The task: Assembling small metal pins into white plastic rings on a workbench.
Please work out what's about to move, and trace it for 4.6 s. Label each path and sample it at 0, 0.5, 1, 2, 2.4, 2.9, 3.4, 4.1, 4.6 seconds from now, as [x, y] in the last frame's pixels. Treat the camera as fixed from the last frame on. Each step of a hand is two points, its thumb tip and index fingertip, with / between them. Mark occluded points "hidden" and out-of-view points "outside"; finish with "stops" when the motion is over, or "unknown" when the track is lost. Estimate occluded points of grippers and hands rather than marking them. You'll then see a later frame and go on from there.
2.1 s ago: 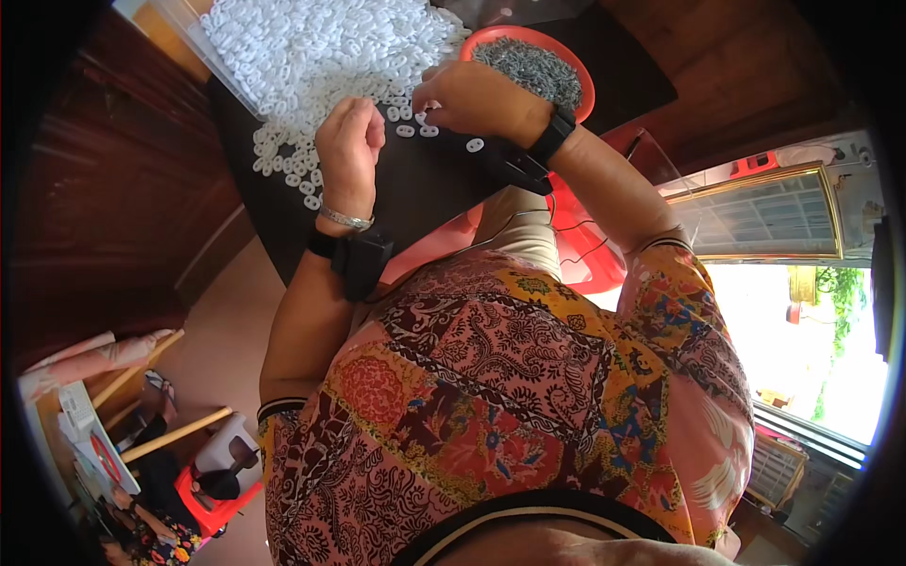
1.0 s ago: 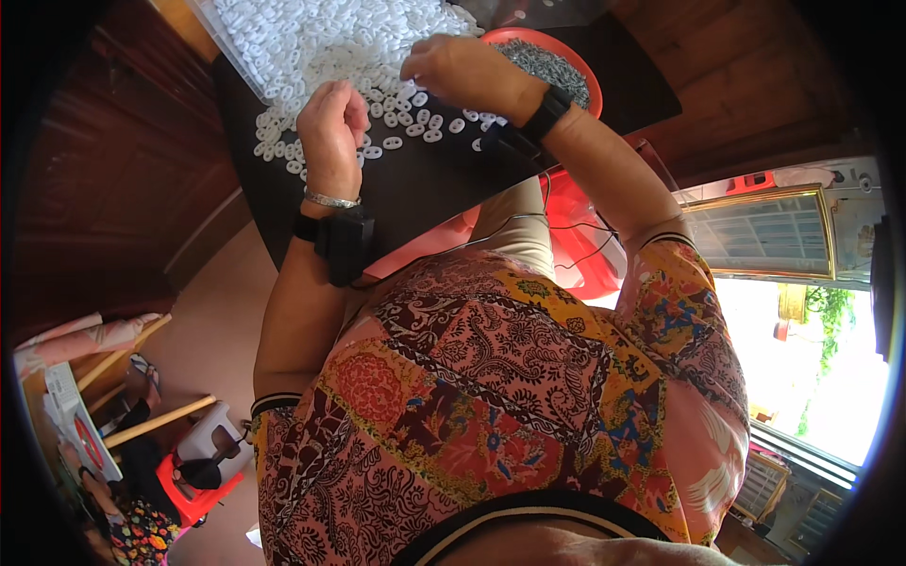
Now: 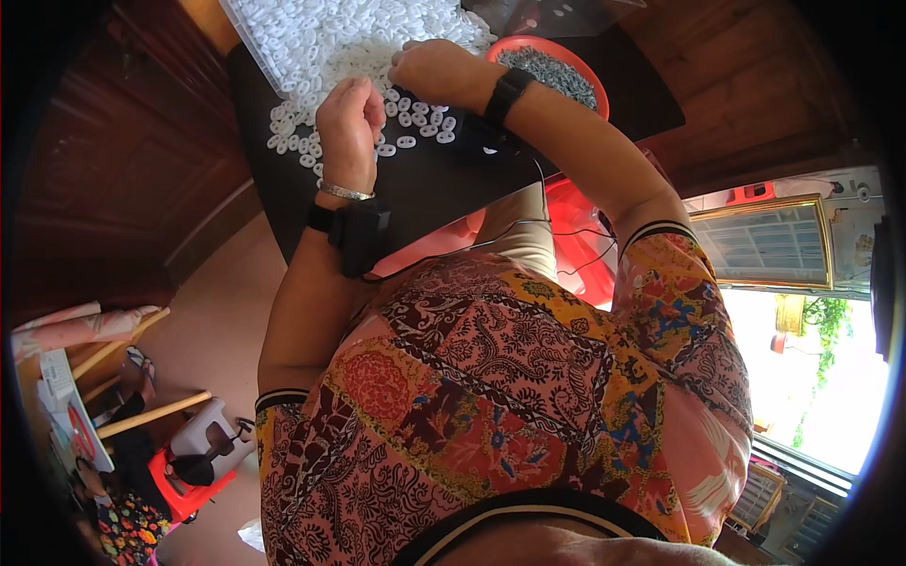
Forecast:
white oval plastic ring: hidden hidden [415, 99] [426, 116] [426, 116] [425, 114] [427, 110] [437, 115] [436, 117]
small metal pin: hidden hidden hidden hidden hidden hidden [519, 82] [439, 111] [436, 115]
left hand: [364, 79]/[375, 105] [372, 82]/[385, 100] [405, 97]/[419, 109] [418, 112]/[425, 124] [418, 108]/[424, 122] [416, 108]/[423, 122] [418, 107]/[432, 119] [433, 115]/[434, 132] [432, 116]/[433, 133]
right hand: [412, 82]/[412, 79] [405, 71]/[403, 65] [431, 106]/[423, 89] [543, 94]/[541, 91] [534, 94]/[536, 94] [533, 93]/[530, 92] [527, 88]/[521, 77] [448, 103]/[438, 109] [444, 109]/[436, 112]

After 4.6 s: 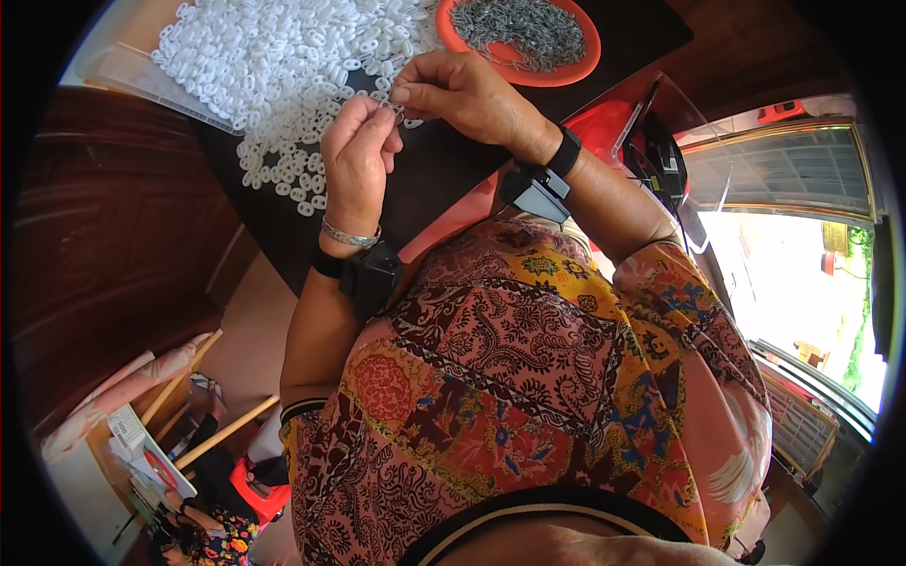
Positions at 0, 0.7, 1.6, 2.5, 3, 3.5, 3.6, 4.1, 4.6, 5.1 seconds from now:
white oval plastic ring: [391, 108] hidden [342, 102] [354, 106] [349, 106] [353, 106] [356, 106] [366, 105] [378, 109] [379, 111]
left hand: [386, 108]/[393, 125] [392, 113]/[404, 126] [330, 101]/[347, 107] [343, 105]/[362, 114] [333, 105]/[354, 110] [338, 104]/[360, 110] [340, 102]/[362, 109] [348, 105]/[369, 111] [368, 109]/[385, 115] [370, 111]/[385, 118]
right hand: [396, 96]/[393, 99] [399, 109]/[410, 109] [415, 119]/[408, 109] [396, 94]/[387, 90] [392, 110]/[385, 105] [394, 118]/[389, 107] [394, 119]/[389, 105] [392, 109]/[384, 102] [401, 92]/[394, 82] [398, 91]/[391, 80]

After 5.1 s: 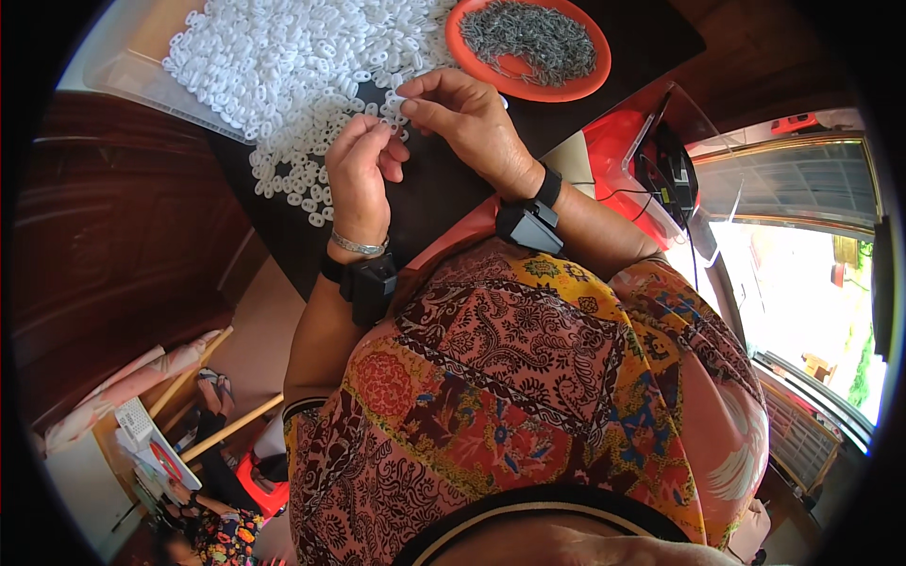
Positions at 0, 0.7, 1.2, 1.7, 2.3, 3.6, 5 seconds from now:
white oval plastic ring: [395, 100] [392, 108] [390, 119] [393, 125] [395, 128] hidden hidden
left hand: [380, 124]/[395, 132] [378, 123]/[391, 136] [375, 124]/[391, 133] [376, 117]/[392, 134] [376, 120]/[385, 144] [388, 128]/[395, 155] [383, 116]/[392, 138]
right hand: [408, 106]/[401, 93] [406, 110]/[396, 99] [394, 145]/[392, 111] [396, 148]/[390, 117] [394, 150]/[387, 114] [404, 147]/[400, 124] [468, 103]/[463, 92]

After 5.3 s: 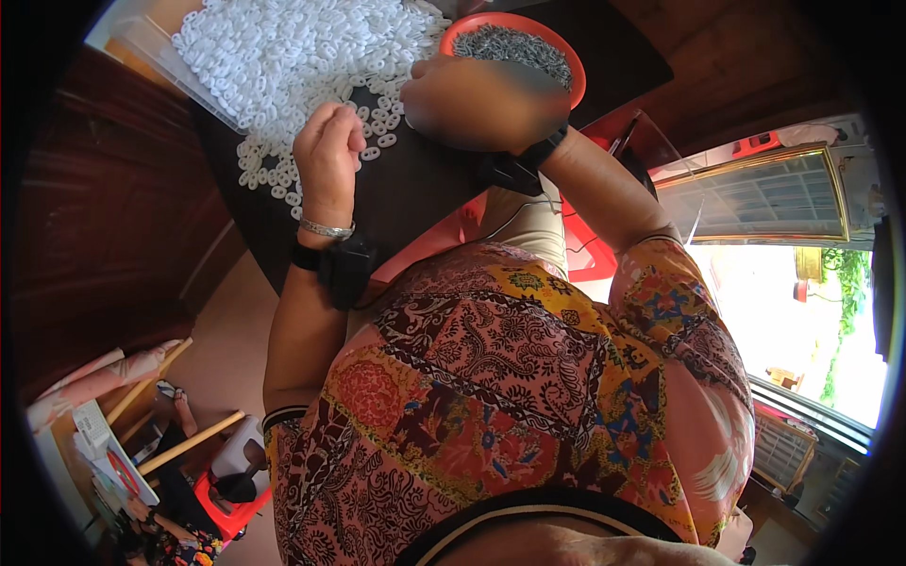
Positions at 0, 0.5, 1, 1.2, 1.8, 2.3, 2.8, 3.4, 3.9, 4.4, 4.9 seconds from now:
white oval plastic ring: hidden hidden hidden hidden hidden hidden [370, 112] [386, 120] [387, 121] [389, 119] [377, 120]
left hand: [349, 107]/[358, 127] [342, 108]/[353, 125] [342, 105]/[349, 129] [342, 105]/[349, 128] [336, 106]/[350, 124] [336, 105]/[348, 121] [363, 115]/[375, 120] [383, 122]/[391, 130] [386, 126]/[393, 136] [385, 124]/[391, 139] [370, 119]/[374, 135]
right hand: [420, 103]/[414, 96] [397, 81]/[398, 75] [398, 67]/[397, 65] [390, 76]/[395, 73] [383, 91]/[389, 85] [382, 93]/[384, 90] [381, 116]/[383, 109] [401, 128]/[396, 117] [400, 123]/[400, 117] [407, 126]/[407, 121] [528, 95]/[527, 88]

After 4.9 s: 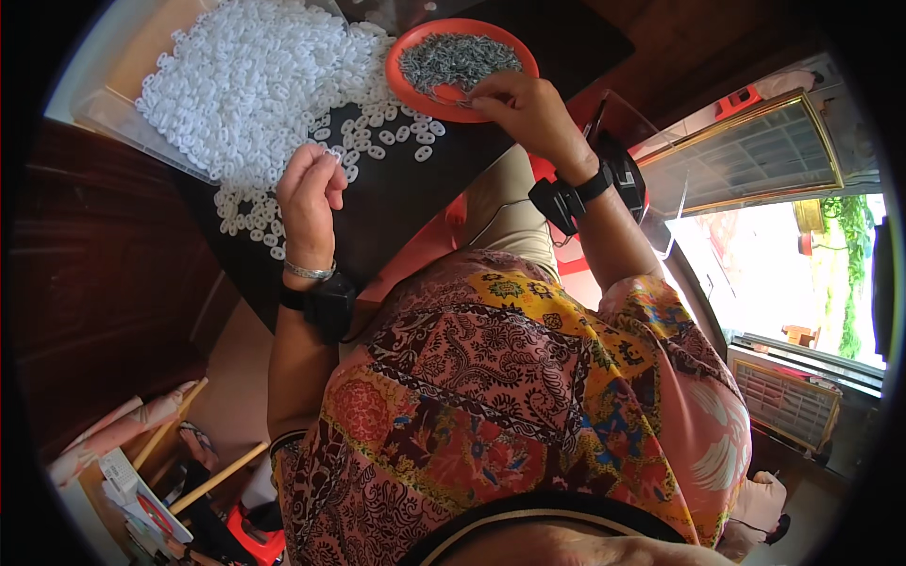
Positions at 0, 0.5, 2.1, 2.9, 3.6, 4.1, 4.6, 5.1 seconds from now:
white oval plastic ring: [334, 154] [325, 150] [331, 150] [354, 157] [375, 163] [347, 151] [344, 151] [352, 156]
left hand: [328, 155]/[334, 169] [322, 153]/[329, 164] [326, 152]/[335, 164] [347, 155]/[359, 162] [363, 162]/[380, 166] [334, 151]/[351, 154] [333, 151]/[347, 155] [346, 157]/[354, 164]
right hand: [480, 100]/[479, 93] [456, 94]/[454, 87] [448, 81]/[451, 79] [401, 122]/[401, 115] [384, 162]/[383, 151] [364, 160]/[358, 149] [364, 156]/[361, 149] [366, 147]/[363, 142]

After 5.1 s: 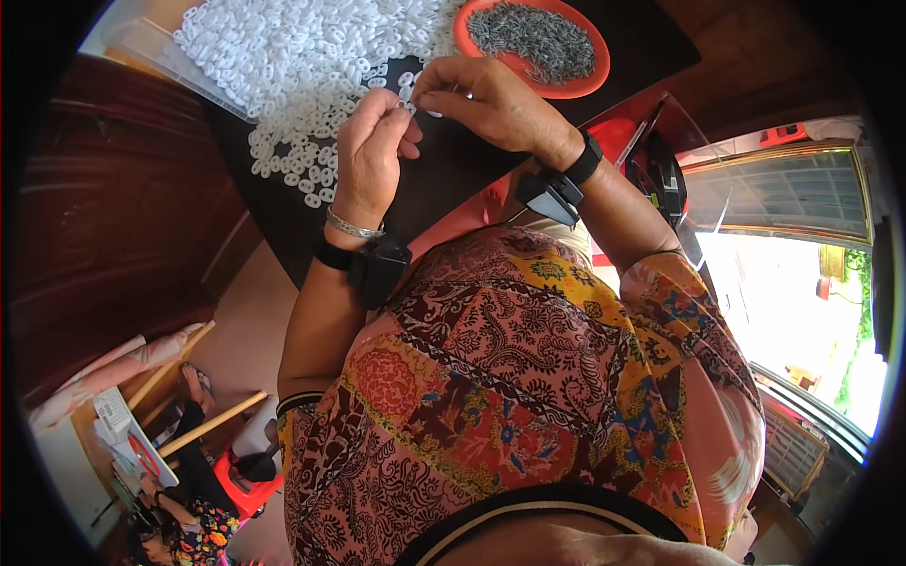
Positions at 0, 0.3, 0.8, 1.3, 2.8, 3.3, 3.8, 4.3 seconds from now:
white oval plastic ring: [409, 108] [410, 108] [413, 112] hidden [351, 94] [394, 103] stops
left hand: [403, 108]/[410, 116] [405, 110]/[412, 118] [407, 113]/[412, 124] [414, 119]/[416, 135] [342, 94]/[355, 105] [389, 104]/[397, 117] stops
right hand: [427, 101]/[422, 95] [427, 102]/[425, 97] [431, 106]/[427, 99] [430, 112]/[431, 104] [441, 108]/[434, 98] [428, 80]/[418, 75] [425, 90]/[408, 87] [423, 86]/[414, 79]

